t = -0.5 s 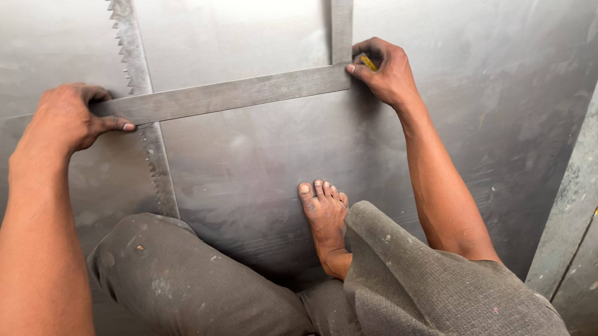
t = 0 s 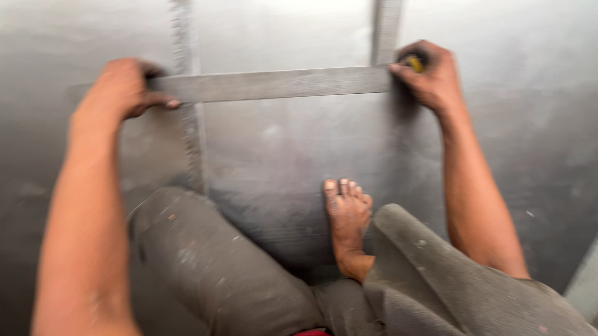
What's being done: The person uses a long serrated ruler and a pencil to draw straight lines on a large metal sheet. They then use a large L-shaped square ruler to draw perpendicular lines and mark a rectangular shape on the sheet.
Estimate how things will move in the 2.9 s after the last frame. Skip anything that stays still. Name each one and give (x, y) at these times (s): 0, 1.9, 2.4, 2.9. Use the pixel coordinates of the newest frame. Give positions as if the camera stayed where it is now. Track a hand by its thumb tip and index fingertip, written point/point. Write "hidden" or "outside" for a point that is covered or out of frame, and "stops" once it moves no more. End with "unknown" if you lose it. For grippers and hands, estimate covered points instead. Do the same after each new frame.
long serrated metal ruler: (187, 65) (187, 65) (214, 131) (291, 165)
right hand: (391, 67)/(400, 58) (346, 75)/(371, 41) (212, 300)/(228, 291) (322, 288)/(341, 295)

